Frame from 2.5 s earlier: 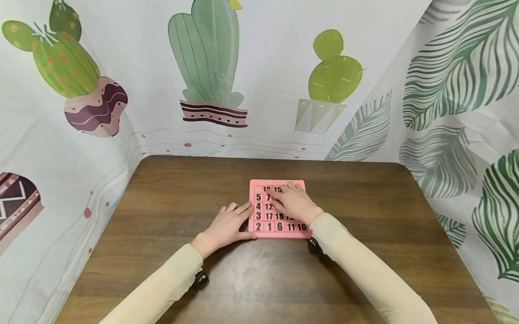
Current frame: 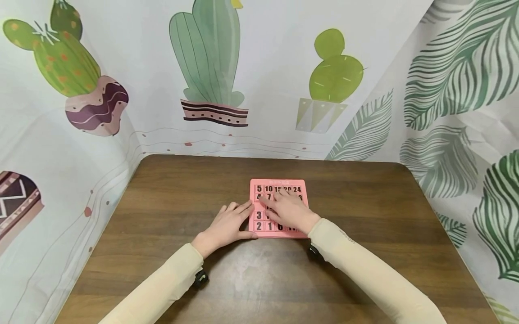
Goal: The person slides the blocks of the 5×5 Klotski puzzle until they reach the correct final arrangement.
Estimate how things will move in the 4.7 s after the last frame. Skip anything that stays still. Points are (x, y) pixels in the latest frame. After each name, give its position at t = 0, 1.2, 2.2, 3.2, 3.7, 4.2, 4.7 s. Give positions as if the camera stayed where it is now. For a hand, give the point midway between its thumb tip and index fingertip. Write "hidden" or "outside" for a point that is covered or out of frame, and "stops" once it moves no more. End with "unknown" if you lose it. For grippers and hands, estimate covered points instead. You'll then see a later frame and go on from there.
pink tile number 2: (259, 227) (259, 227) (259, 216) stops
right hand: (263, 207) (264, 223) (266, 225) (271, 235) (279, 237) (277, 235) (297, 235)

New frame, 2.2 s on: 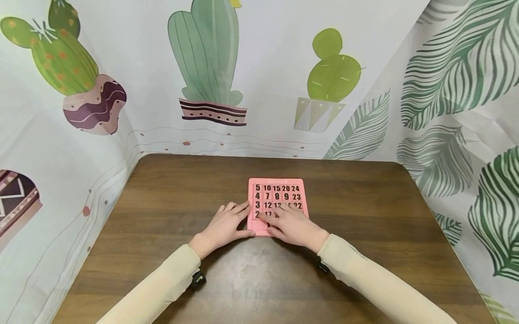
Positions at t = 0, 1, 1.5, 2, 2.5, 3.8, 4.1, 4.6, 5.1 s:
pink tile number 21: hidden (299, 215) (299, 215) (299, 215) (299, 215) (299, 215) (298, 216) (301, 226) (301, 226)
pink tile number 22: (298, 205) (298, 205) (298, 205) (298, 205) (298, 205) (298, 205) (298, 205) (299, 213) (299, 215)
right hand: (265, 224) (270, 234) (278, 235) (276, 234) (295, 234) (294, 234) (298, 220) (301, 224) (300, 214)

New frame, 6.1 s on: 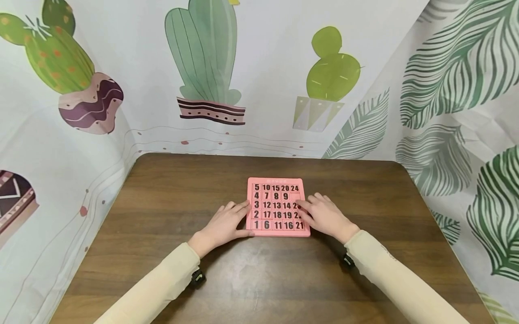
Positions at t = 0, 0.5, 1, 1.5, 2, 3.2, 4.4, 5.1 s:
right hand: (299, 208) (297, 199) (293, 200) (294, 197) (281, 195) (271, 195) (268, 195) (262, 200)

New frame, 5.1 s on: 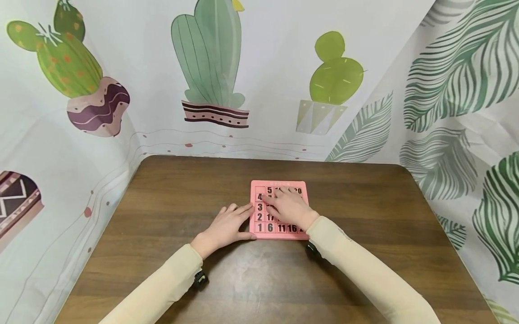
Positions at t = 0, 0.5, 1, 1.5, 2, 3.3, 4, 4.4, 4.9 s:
pink tile number 1: (259, 228) (259, 228) (259, 228) (259, 228) (259, 228) (260, 217) stops
pink tile number 6: (270, 228) (270, 228) (270, 228) (270, 228) (270, 228) hidden (260, 228) stops
right hand: (265, 203) (264, 203) (265, 210) (264, 218) (266, 219) (268, 226) (267, 235) (283, 237) (275, 238)

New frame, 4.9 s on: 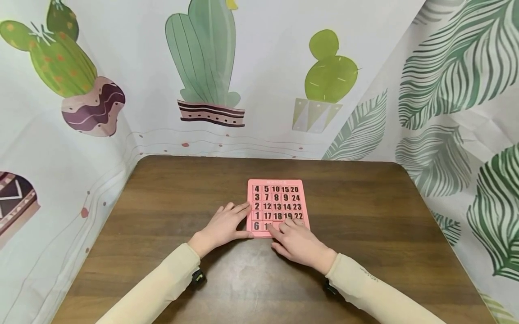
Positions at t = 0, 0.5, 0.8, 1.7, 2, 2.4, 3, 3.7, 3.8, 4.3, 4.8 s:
pink tile number 22: (298, 216) (298, 216) (298, 216) (298, 216) (298, 216) (298, 218) (299, 227) stops
right hand: (272, 236) (292, 236) (288, 236) (302, 236) (296, 233) (301, 222) (300, 224) (300, 226) (300, 224) (299, 205) (299, 211)

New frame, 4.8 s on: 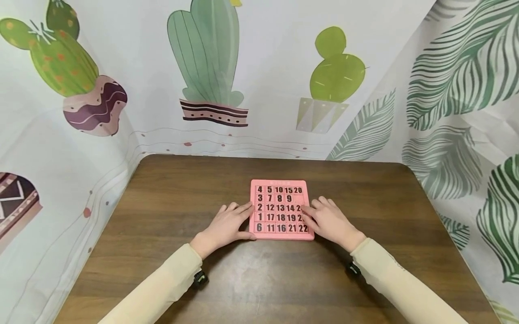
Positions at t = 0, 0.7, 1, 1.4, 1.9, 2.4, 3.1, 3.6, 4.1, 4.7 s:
right hand: (302, 212) (300, 205) (295, 202) (288, 201) (288, 201) (284, 201) (283, 200) (271, 200) stops

